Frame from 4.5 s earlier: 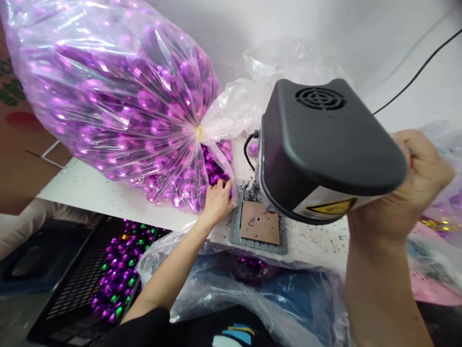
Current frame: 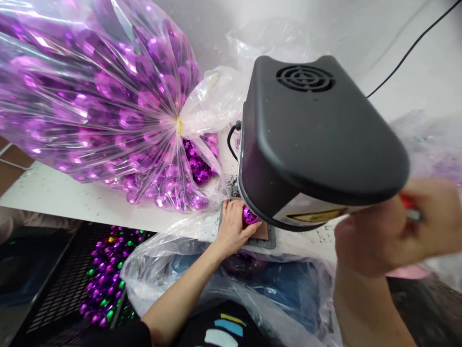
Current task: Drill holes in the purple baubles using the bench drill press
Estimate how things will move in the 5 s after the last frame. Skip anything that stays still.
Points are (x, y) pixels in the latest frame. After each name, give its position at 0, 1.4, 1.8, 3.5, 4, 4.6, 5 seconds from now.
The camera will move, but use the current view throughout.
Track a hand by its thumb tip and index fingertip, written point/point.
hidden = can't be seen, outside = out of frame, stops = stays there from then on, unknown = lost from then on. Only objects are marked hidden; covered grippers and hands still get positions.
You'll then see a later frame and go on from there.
red drill press lever handle: (408, 205) (393, 150) (396, 152) (342, 259) (368, 235) (411, 195) (408, 171)
purple faceted bauble: hidden (230, 205) (242, 214) (250, 215) (251, 214) (250, 216) (242, 281)
left hand: (258, 222)/(254, 208) (230, 211)/(231, 191) (245, 221)/(244, 203) (259, 220)/(254, 212) (259, 221)/(254, 207) (258, 222)/(254, 208) (226, 208)/(232, 199)
right hand: (388, 175)/(353, 183) (361, 126)/(349, 152) (360, 126)/(353, 153) (309, 233)/(308, 236) unknown

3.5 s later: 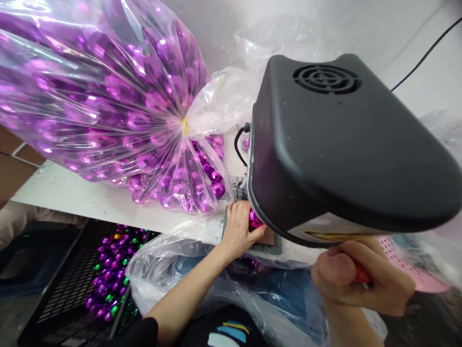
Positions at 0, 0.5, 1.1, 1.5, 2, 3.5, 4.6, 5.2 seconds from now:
red drill press lever handle: (359, 274) (391, 250) (447, 210) (445, 182) (440, 177) (447, 186) (342, 270) (447, 217)
purple faceted bauble: (256, 219) (256, 217) (256, 220) (246, 287) hidden hidden hidden hidden
purple faceted bauble: hidden hidden hidden hidden (215, 193) (255, 219) (256, 219) (252, 233)
left hand: (264, 224)/(259, 215) (264, 224)/(260, 211) (263, 226)/(259, 211) (231, 210)/(237, 202) (225, 203)/(219, 181) (265, 223)/(258, 209) (265, 225)/(257, 210) (257, 237)/(254, 221)

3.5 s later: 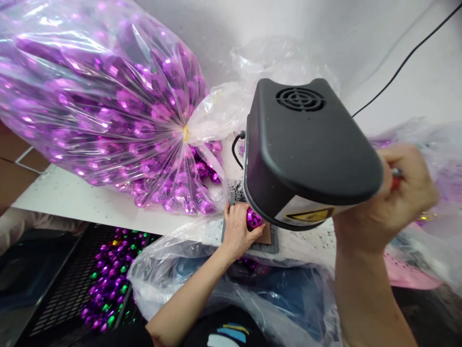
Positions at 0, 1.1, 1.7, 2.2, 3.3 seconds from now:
red drill press lever handle: (396, 180) (330, 260) (399, 205) (397, 205) (395, 183)
purple faceted bauble: (253, 220) (254, 219) (250, 233) hidden hidden
left hand: (262, 224)/(256, 211) (262, 225)/(255, 211) (255, 237)/(252, 222) (206, 210)/(222, 192) (207, 197)/(214, 197)
right hand: (369, 156)/(346, 172) (306, 238)/(302, 235) (366, 183)/(343, 189) (362, 172)/(345, 190) (365, 156)/(344, 175)

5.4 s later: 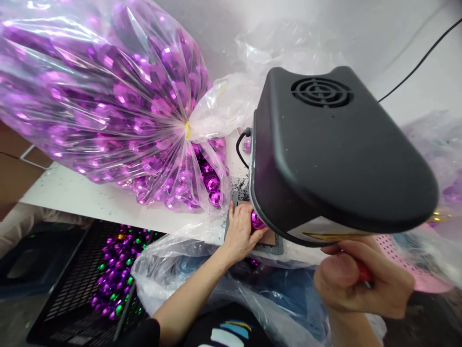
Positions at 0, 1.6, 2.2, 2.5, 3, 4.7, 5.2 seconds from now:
red drill press lever handle: (362, 272) hidden (423, 190) (422, 187) (420, 180) (355, 272) hidden
purple faceted bauble: (258, 220) (257, 220) (243, 281) hidden hidden hidden hidden
purple faceted bauble: hidden hidden (217, 199) (216, 194) (243, 215) (252, 224) (251, 226)
left hand: (265, 226)/(262, 214) (264, 225)/(261, 212) (218, 206)/(219, 196) (219, 199)/(215, 185) (249, 217)/(244, 204) (266, 225)/(260, 212) (266, 226)/(263, 215)

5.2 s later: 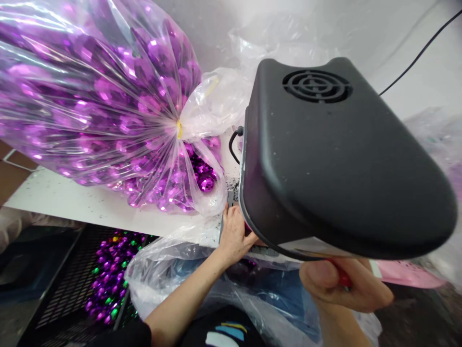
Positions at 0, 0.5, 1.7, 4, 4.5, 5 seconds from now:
red drill press lever handle: hidden hidden (434, 193) hidden hidden (399, 255)
purple faceted bauble: hidden hidden (233, 215) (250, 225) stops
left hand: (262, 227)/(258, 216) (260, 227)/(255, 215) (229, 208)/(235, 206) (262, 228)/(258, 212) stops

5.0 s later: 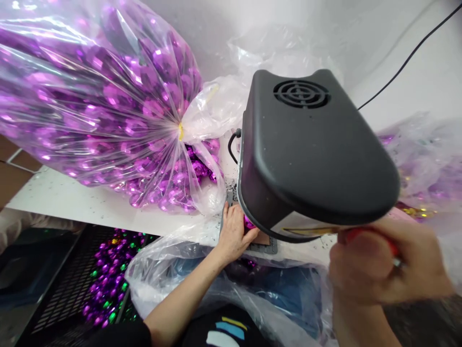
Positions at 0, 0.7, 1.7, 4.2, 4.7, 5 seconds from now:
red drill press lever handle: (379, 242) (403, 223) (403, 221) hidden hidden (307, 249)
purple faceted bauble: hidden hidden (211, 200) (249, 220) (249, 222) (251, 219)
left hand: (259, 226)/(255, 212) (194, 159)/(197, 157) (204, 206)/(215, 194) (260, 228)/(254, 212) stops
right hand: (338, 226)/(326, 220) (363, 188)/(345, 199) (359, 190)/(346, 201) unknown

